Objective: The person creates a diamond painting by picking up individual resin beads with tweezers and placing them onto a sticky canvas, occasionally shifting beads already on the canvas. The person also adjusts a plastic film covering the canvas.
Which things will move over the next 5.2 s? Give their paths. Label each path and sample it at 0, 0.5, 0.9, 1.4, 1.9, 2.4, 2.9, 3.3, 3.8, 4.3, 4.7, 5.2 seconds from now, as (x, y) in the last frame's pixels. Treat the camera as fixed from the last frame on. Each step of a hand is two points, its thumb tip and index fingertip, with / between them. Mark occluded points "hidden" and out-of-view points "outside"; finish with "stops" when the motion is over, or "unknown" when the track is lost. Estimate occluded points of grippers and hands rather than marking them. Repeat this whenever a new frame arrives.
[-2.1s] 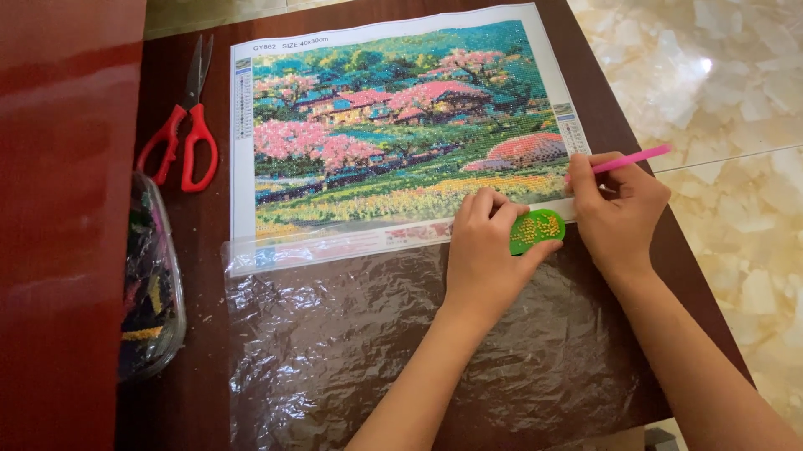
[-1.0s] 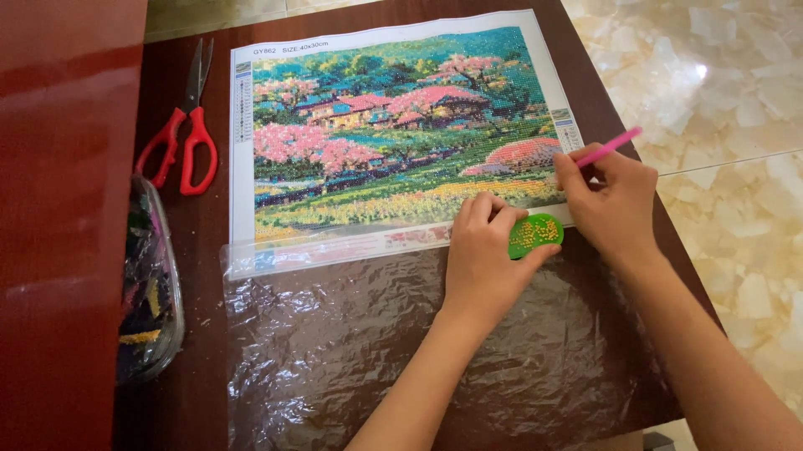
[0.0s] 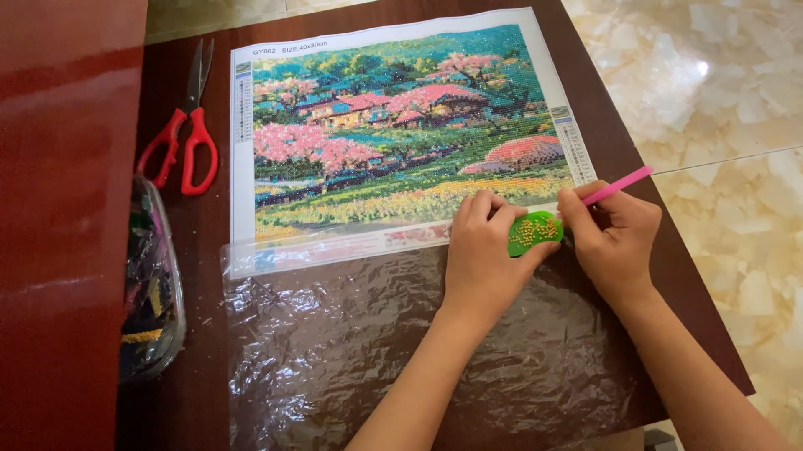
pink diamond painting pen: (606, 192) (602, 196) (613, 164) (609, 163) (620, 196) (603, 205) (618, 194) (618, 164) (617, 162) (604, 203) (604, 203) (627, 180)
right hand: (566, 196)/(566, 201) (563, 202)/(565, 205) (574, 162)/(571, 169) (572, 163)/(568, 167) (580, 194)/(576, 203) (564, 205)/(559, 208) (578, 192)/(574, 197) (579, 164)/(576, 167) (579, 161)/(575, 169) (567, 204)/(568, 208) (567, 202)/(569, 206) (587, 179)/(583, 189)

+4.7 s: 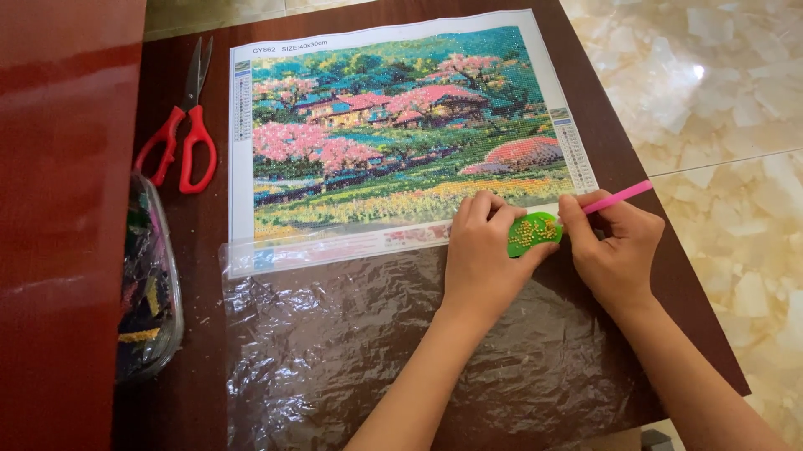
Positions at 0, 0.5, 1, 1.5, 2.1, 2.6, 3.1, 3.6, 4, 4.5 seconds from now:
pink diamond painting pen: (604, 203) (626, 180) (615, 162) (625, 193) (611, 201) (618, 164) (618, 168) (613, 200) stops
right hand: (567, 202)/(569, 206) (587, 178)/(583, 189) (576, 160)/(575, 165) (586, 189)/(578, 201) (571, 201)/(569, 204) (581, 162)/(576, 171) (581, 164)/(577, 168) (573, 199)/(571, 204) (569, 204)/(568, 210) (571, 203)/(568, 210)

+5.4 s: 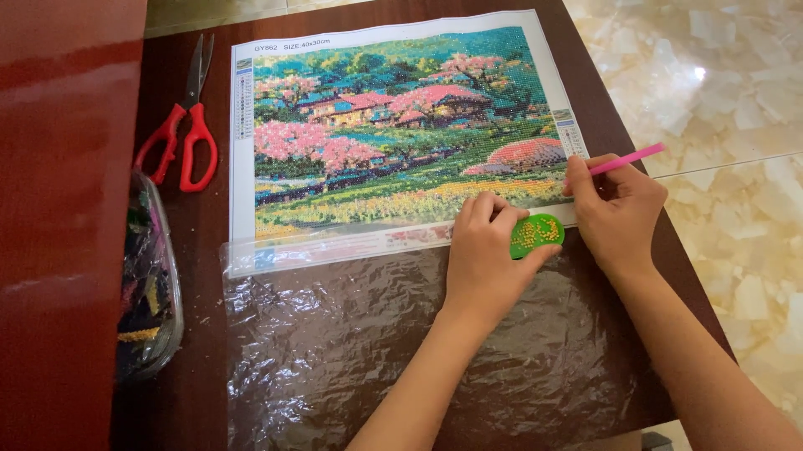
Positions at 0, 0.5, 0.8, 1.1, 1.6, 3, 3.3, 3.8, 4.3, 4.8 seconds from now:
pink diamond painting pen: (614, 164) (622, 146) (613, 143) (624, 158) (608, 141) (565, 153) (561, 150) (573, 151) (541, 153) (581, 148)
small green tray of beads: (537, 234) (536, 234) (536, 235) (536, 234) (535, 235) (534, 237) (535, 239) (536, 239) (536, 241) (537, 253)
left hand: (554, 247)/(527, 217) (555, 247)/(527, 216) (554, 247)/(528, 217) (554, 246)/(527, 217) (554, 248)/(527, 218) (552, 248)/(525, 219) (554, 250)/(525, 223) (553, 251)/(524, 222) (558, 256)/(524, 226) (563, 268)/(526, 237)
right hand: (575, 165)/(572, 172) (583, 145)/(577, 153) (576, 143)/(573, 152) (587, 156)/(584, 163) (570, 142)/(568, 150) (559, 165)/(553, 168) (553, 165)/(556, 170) (548, 180)/(554, 171) (547, 173)/(566, 167) (570, 169)/(573, 170)

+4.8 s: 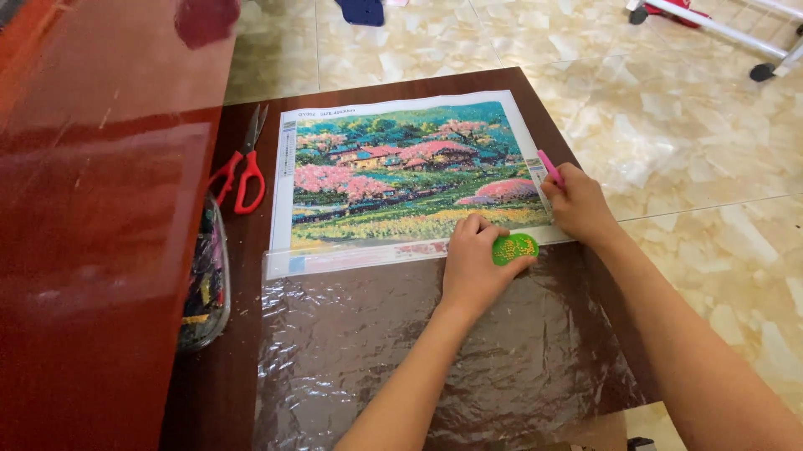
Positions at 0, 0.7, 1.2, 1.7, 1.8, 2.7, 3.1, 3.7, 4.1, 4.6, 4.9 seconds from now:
pink diamond painting pen: (552, 172) (536, 192) (518, 192) (541, 217) (530, 229) (524, 262) (542, 256) (584, 204) (534, 187) (523, 190) (516, 193)
left hand: (534, 259)/(506, 238) (531, 259)/(506, 239) (531, 264)/(506, 242) (533, 267)/(507, 245) (532, 267)/(506, 245) (510, 270)/(504, 245) (519, 263)/(506, 242) stops
right hand: (544, 189)/(547, 190) (529, 203)/(536, 198) (538, 204)/(542, 199) (545, 229)/(548, 225) (533, 239)/(539, 236) (514, 251)/(523, 254) (516, 241)/(534, 242) (550, 210)/(569, 188) (520, 202)/(531, 168) (520, 202)/(523, 176) (520, 199)/(520, 185)

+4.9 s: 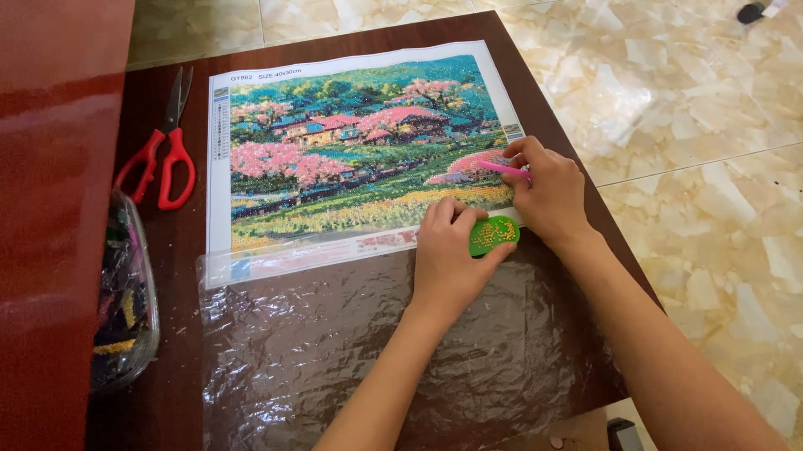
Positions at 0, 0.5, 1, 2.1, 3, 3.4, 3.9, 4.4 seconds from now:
pink diamond painting pen: (504, 169) (529, 215) (532, 211) (550, 211) (568, 204) (569, 160) (556, 161) (569, 181)
right hand: (508, 175)/(509, 159) (509, 222)/(513, 201) (498, 232)/(508, 214) (515, 204)/(513, 223) (529, 197)/(521, 217) (535, 160)/(536, 168) (524, 164)/(529, 172) (532, 177)/(529, 195)

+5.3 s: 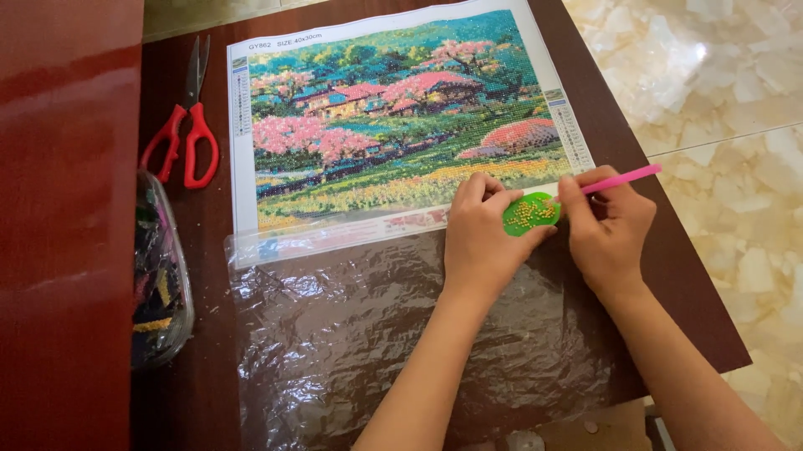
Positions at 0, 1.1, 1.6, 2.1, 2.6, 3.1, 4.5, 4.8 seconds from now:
pink diamond painting pen: (607, 183) (598, 139) (609, 183) (599, 187) (608, 182) (613, 187) stops
right hand: (568, 178)/(562, 194) (564, 140)/(564, 151) (568, 181)/(565, 202) (559, 186)/(559, 203) (568, 189)/(566, 195) (572, 190)/(571, 195) stops

